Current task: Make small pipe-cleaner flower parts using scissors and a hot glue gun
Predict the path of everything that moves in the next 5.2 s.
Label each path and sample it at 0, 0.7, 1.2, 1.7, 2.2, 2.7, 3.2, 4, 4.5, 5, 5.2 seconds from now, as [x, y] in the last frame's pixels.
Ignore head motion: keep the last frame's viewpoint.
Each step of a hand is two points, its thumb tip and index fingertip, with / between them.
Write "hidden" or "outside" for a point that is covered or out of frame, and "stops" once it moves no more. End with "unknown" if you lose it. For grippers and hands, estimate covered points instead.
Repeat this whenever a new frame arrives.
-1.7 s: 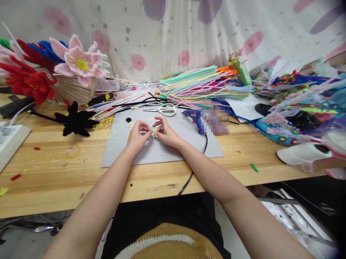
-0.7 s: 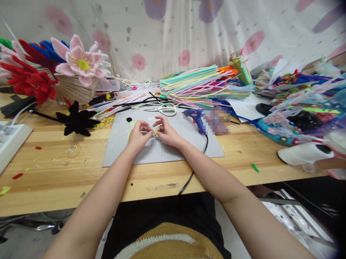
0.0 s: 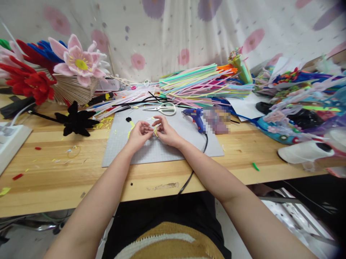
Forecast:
yellow pipe-cleaner piece: [154, 131] [153, 131] [153, 133] [153, 133] [152, 132] [153, 132] [152, 132] [151, 129] [149, 128] [148, 128] [142, 127]
left hand: [155, 132]/[148, 126] [154, 132]/[149, 126] [152, 131]/[146, 125] [152, 131]/[147, 125] [151, 130]/[145, 124] [152, 130]/[146, 124] [153, 130]/[146, 126] [152, 129]/[143, 124] [152, 128]/[145, 124] [153, 128]/[143, 124] [152, 128]/[140, 124]

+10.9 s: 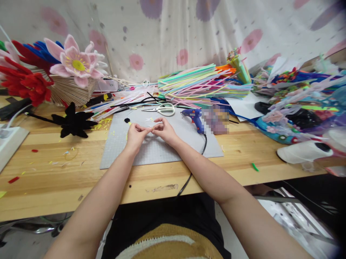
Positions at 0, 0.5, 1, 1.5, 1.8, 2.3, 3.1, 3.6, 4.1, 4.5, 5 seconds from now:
yellow pipe-cleaner piece: [148, 129] [149, 128] [147, 128] [149, 128] [149, 127] [141, 127] stops
blue hot glue gun: [195, 117] [195, 117] [195, 117] [195, 117] [195, 117] [195, 117] [196, 109] [170, 126] stops
right hand: [151, 131]/[155, 122] [152, 131]/[157, 121] [150, 133]/[154, 122] [151, 131]/[156, 122] [152, 131]/[157, 121] [163, 132]/[164, 124] [187, 113]/[187, 117] [165, 132]/[169, 134] stops

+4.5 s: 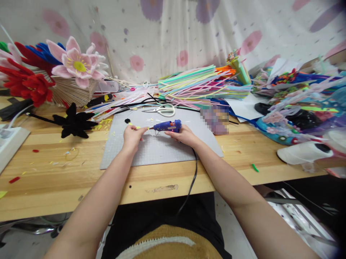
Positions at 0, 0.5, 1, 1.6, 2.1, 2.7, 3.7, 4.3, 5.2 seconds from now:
yellow pipe-cleaner piece: [139, 128] [140, 128] [140, 128] [139, 128] [139, 128] [135, 128] [142, 131] [132, 128] [145, 129]
blue hot glue gun: [170, 127] [170, 126] [170, 126] [170, 126] [176, 121] [200, 112] [193, 116] stops
left hand: [148, 128]/[136, 127] [148, 128]/[137, 127] [149, 128]/[138, 128] [148, 128]/[137, 127] [148, 128]/[137, 127] [145, 127]/[133, 126] [145, 129]/[134, 129] [140, 122]/[132, 124] [147, 125]/[138, 125]
right hand: [165, 132]/[166, 133] [165, 132]/[167, 134] [165, 132]/[167, 134] [165, 132]/[164, 130] [169, 126]/[173, 130] [192, 113]/[194, 121] [146, 132]/[146, 121] [148, 131]/[151, 124] [149, 128]/[148, 122]

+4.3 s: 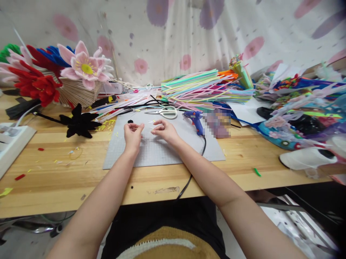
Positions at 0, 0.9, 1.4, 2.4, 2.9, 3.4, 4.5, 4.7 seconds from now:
yellow pipe-cleaner piece: [135, 129] [148, 130] [140, 131] [142, 130] [136, 131] [143, 129] [134, 129] [135, 130]
left hand: [143, 123]/[135, 125] [150, 127]/[141, 126] [149, 128]/[138, 126] [150, 126]/[148, 122] [160, 131]/[161, 133] [147, 126]/[146, 126] [153, 129]/[154, 129] [153, 130]/[154, 130]
right hand: [151, 132]/[154, 125] [152, 129]/[150, 124] [155, 125]/[158, 122] [160, 125]/[164, 122] [158, 126]/[160, 123] [160, 131]/[158, 126] [159, 130]/[155, 124] [160, 130]/[157, 124]

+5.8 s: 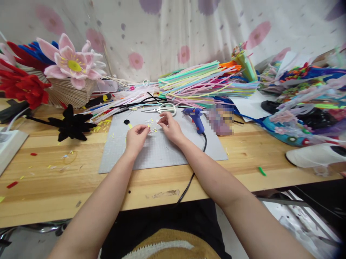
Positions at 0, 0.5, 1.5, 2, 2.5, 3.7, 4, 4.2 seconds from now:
yellow pipe-cleaner piece: [143, 127] [142, 125] [149, 128] [151, 129] [151, 129] [140, 125] [143, 129] [144, 130]
white-handled scissors: [161, 110] [161, 110] [161, 110] [161, 110] [161, 110] [163, 115] [164, 132] [166, 132]
left hand: [150, 128]/[150, 129] [144, 126]/[143, 126] [150, 129]/[151, 130] [152, 131]/[152, 132] [151, 130]/[151, 131] [140, 126]/[141, 128] [144, 131]/[143, 131] [143, 132]/[143, 132]
right hand: [160, 124]/[158, 117] [157, 129]/[152, 122] [154, 129]/[154, 119] [153, 128]/[155, 118] [154, 127]/[156, 118] [169, 121]/[170, 113] [166, 135]/[172, 129] [168, 135]/[173, 129]

